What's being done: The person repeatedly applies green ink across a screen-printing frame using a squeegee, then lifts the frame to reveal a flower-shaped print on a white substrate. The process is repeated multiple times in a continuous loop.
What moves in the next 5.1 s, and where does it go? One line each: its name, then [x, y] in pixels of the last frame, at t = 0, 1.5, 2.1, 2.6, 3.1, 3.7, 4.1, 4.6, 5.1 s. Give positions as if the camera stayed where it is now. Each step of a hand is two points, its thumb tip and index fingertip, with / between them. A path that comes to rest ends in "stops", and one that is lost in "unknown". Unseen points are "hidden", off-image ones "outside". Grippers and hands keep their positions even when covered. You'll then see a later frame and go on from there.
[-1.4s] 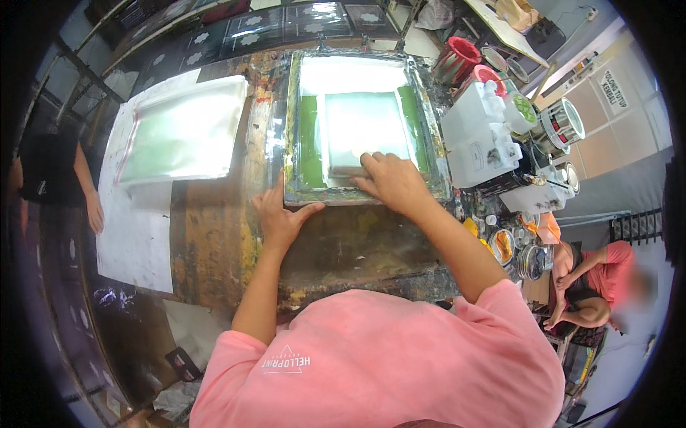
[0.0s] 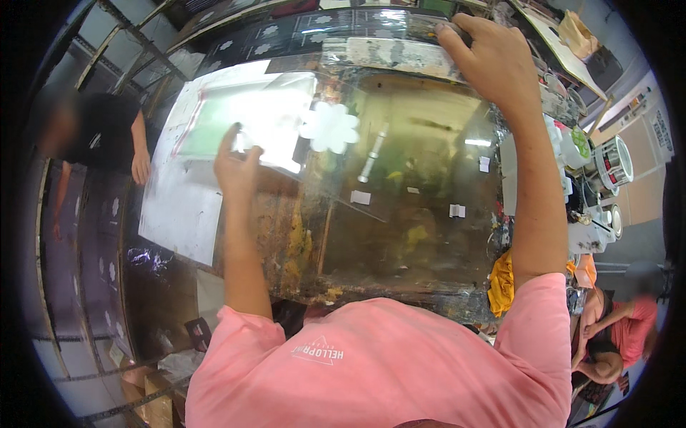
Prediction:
screen-printing frame: [413, 53] [429, 63] [427, 60] [414, 62] [421, 143] [418, 140] [420, 140] [428, 136] [432, 83]
wooden squeegee: [442, 29] hidden hidden hidden [406, 194] [409, 106] [409, 114] [417, 163] [426, 50]
clear plastic sheet: [327, 128] [132, 206] hidden hidden hidden hidden hidden hidden hidden
clear plastic sheet: hidden [408, 139] [415, 152] stops
left hand: [255, 148]/[237, 126] [435, 228]/[427, 171] [465, 237]/[456, 179] [441, 183]/[410, 140] [375, 214]/[345, 176] [374, 221]/[344, 174] [375, 217]/[341, 172] [377, 182]/[338, 148] [380, 208]/[346, 168]
right hand: [441, 30]/[459, 31] [441, 29]/[462, 43] [441, 17]/[464, 37] [442, 37]/[462, 48] [407, 206]/[419, 196] [407, 112]/[418, 107] [407, 126]/[420, 120] [422, 172]/[438, 159] [440, 55]/[464, 65]

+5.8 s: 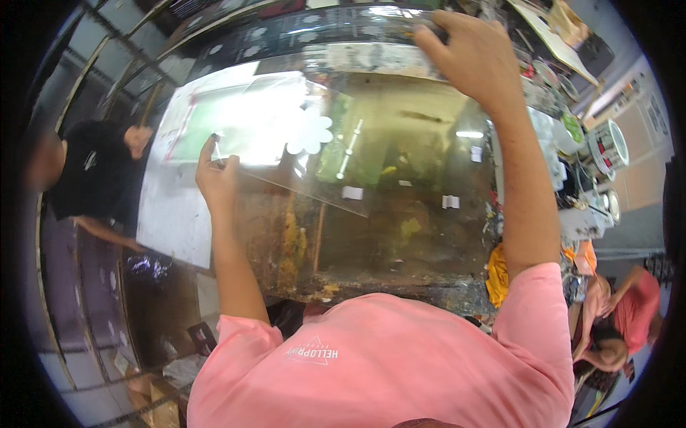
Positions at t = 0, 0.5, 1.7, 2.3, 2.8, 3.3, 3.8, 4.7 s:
screen-printing frame: [407, 56] [394, 60] [417, 54] [401, 53] [404, 108] [411, 137] [410, 133] [423, 122]
wooden squeegee: [418, 30] [412, 37] hidden hidden [407, 106] [397, 191] [398, 92] [411, 137]
clear plastic sheet: [308, 131] [206, 138] [206, 138] hidden hidden hidden hidden hidden
clear plastic sheet: hidden hidden [397, 140] [402, 144] [397, 182] stops
left hand: [233, 158]/[214, 138] [222, 162]/[203, 144] [445, 217]/[431, 160] [454, 226]/[442, 169] [368, 149]/[342, 122] [369, 215]/[335, 177] [369, 216]/[336, 173] [363, 165]/[324, 135]
right hand: [421, 30]/[445, 34] [425, 37]/[447, 38] [420, 17]/[443, 30] [419, 11]/[445, 25] [412, 107]/[436, 94] [398, 198]/[410, 187] [394, 96]/[407, 93] [414, 146]/[431, 135]

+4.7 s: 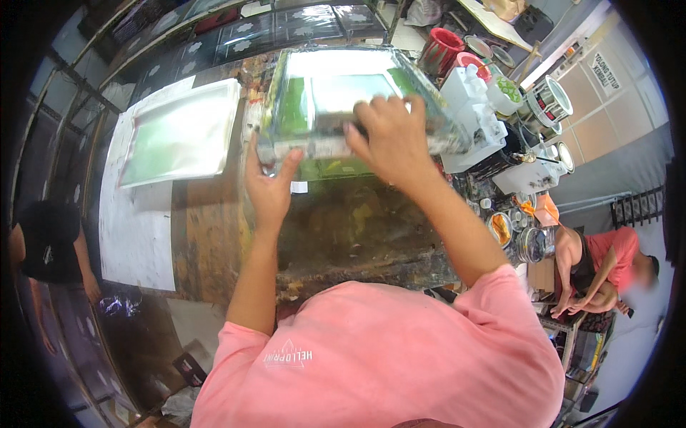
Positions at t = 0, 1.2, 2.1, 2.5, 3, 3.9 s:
screen-printing frame: [356, 105] [324, 45] [327, 41] [331, 42] [336, 46] [333, 50]
wooden squeegee: [345, 121] [340, 17] [340, 14] [338, 15] hidden hidden
clear plastic sheet: [338, 168] [239, 131] [110, 257] [110, 257] hidden hidden
clear plastic sheet: hidden hidden hidden [178, 136] [330, 126] [339, 137]
left hand: [303, 156]/[263, 134] [176, 175]/[156, 162] [197, 165]/[188, 154] [182, 141]/[184, 144] [373, 192]/[351, 154] [408, 204]/[388, 157]
right hand: [349, 129]/[365, 116] [343, 19]/[369, 17] [345, 16]/[369, 12] [343, 19]/[364, 11] [343, 12]/[369, 21] [342, 7]/[371, 17]

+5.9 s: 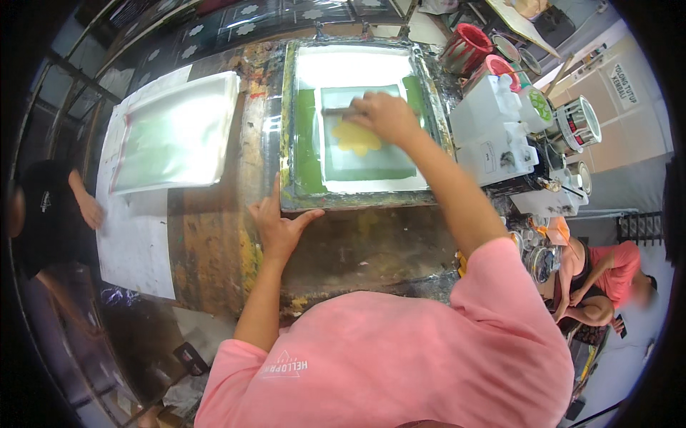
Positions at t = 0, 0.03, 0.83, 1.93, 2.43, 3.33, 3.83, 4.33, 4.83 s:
screen-printing frame: [361, 125] [361, 122] [372, 74] [338, 38] [339, 36] [358, 36] [355, 37] [340, 41] [334, 44]
wooden squeegee: [346, 113] [348, 120] [354, 39] [367, 1] [361, 5] hidden hidden hidden hidden
clear plastic sheet: hidden hidden [357, 134] [184, 135] [119, 197] [119, 197] hidden hidden hidden
clear plastic sheet: hidden hidden hidden hidden hidden [299, 124] [352, 137] stops
left hand: [321, 212]/[276, 174] [321, 210]/[276, 173] [318, 176]/[277, 143] [143, 198]/[121, 184] [192, 165]/[175, 143] [360, 185]/[340, 152] [413, 217]/[399, 161] [411, 218]/[401, 160] [412, 211]/[404, 162]
right hand: [347, 117]/[358, 107] [350, 128]/[360, 116] [368, 44]/[396, 36] outside [374, 6]/[398, 3] outside/[400, 9] outside/[401, 2] outside/[402, 5] outside/[403, 8]

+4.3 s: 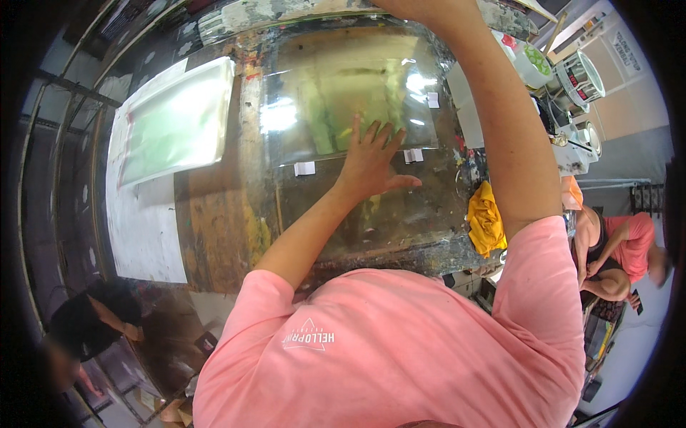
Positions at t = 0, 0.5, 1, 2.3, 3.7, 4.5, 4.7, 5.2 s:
screen-printing frame: [316, 11] [311, 14] [352, 88] [357, 92] [334, 1] [314, 17] stops
wooden squeegee: hidden hidden [350, 120] [341, 78] hidden outside stops
clear plastic sheet: [348, 107] [344, 107] hidden hidden [355, 90] [163, 151] stops
left hand: [417, 186]/[401, 128] [417, 179]/[404, 129] [324, 158]/[290, 127] [327, 185]/[279, 148] [297, 111]/[269, 90] [151, 187]/[123, 192] [189, 145]/[172, 127] [187, 138]/[185, 132]
right hand: outside outside [358, 128]/[365, 103] [340, 83]/[352, 74] outside outside outside outside

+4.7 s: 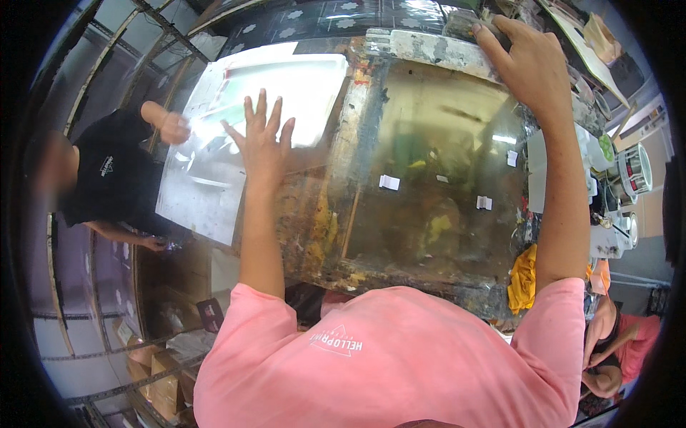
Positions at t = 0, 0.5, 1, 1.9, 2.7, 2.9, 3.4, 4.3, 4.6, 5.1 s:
screen-printing frame: [450, 51] [452, 54] [464, 55] [458, 57] [452, 133] [452, 133] [450, 131] [466, 109] [461, 79] [460, 57]
wooden squeegee: [469, 24] [469, 28] hidden hidden [442, 169] [434, 187] [440, 96] [455, 109] [459, 93] [465, 63]
clear plastic sheet: hidden [279, 96] [413, 124] [439, 141] hidden hidden hidden [447, 168] [447, 168] [457, 138]
left hand: [291, 120]/[278, 98] [287, 114]/[284, 108] [459, 216]/[450, 158] [491, 232]/[488, 175] [407, 195]/[378, 159] [400, 204]/[370, 166] [399, 207]/[370, 161] [390, 137]/[364, 105] [384, 165]/[359, 138] [418, 145]/[392, 117]
right hand: [477, 32]/[496, 26] [474, 31]/[491, 22] [477, 27]/[499, 39] [481, 22]/[501, 39] [443, 179]/[456, 171] [435, 199]/[446, 187] [437, 102]/[449, 98] [464, 116]/[481, 111] [476, 52]/[499, 66] [480, 29]/[503, 49]

